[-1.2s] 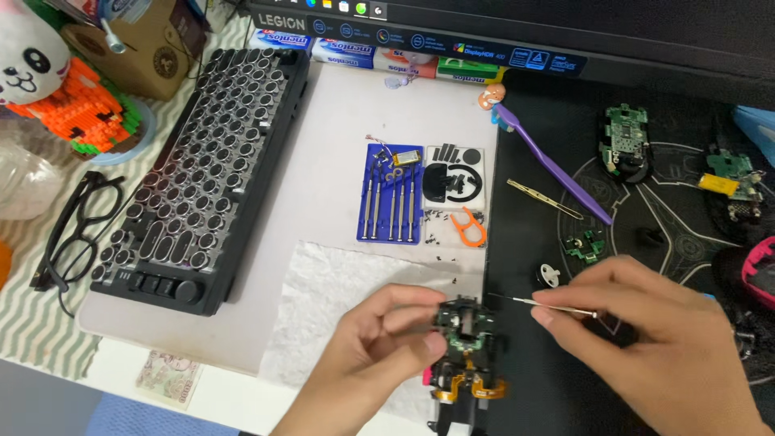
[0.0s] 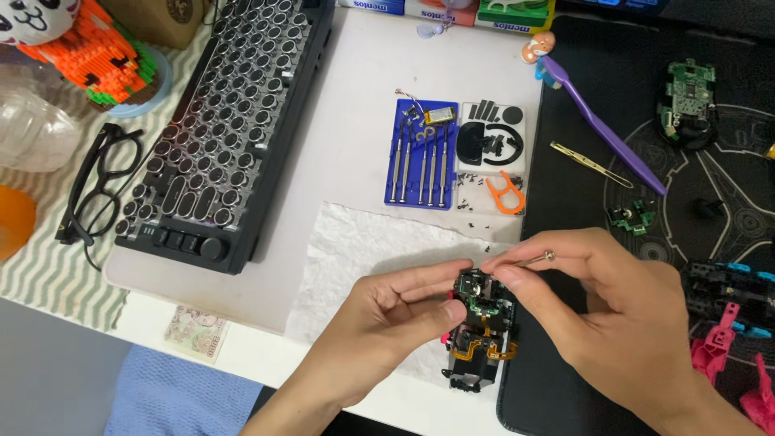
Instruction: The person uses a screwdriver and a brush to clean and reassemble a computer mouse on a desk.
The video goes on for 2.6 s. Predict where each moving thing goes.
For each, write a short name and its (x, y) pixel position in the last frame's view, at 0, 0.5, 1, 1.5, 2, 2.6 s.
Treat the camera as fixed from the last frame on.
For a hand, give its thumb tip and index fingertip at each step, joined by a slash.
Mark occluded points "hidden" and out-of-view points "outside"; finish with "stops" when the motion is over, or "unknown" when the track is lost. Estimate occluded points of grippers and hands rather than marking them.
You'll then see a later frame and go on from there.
right hand: (499, 271)/(511, 255) (493, 269)/(510, 242) (497, 271)/(507, 246) (482, 275)/(494, 271) (507, 266)/(493, 244) (509, 262)/(504, 230)

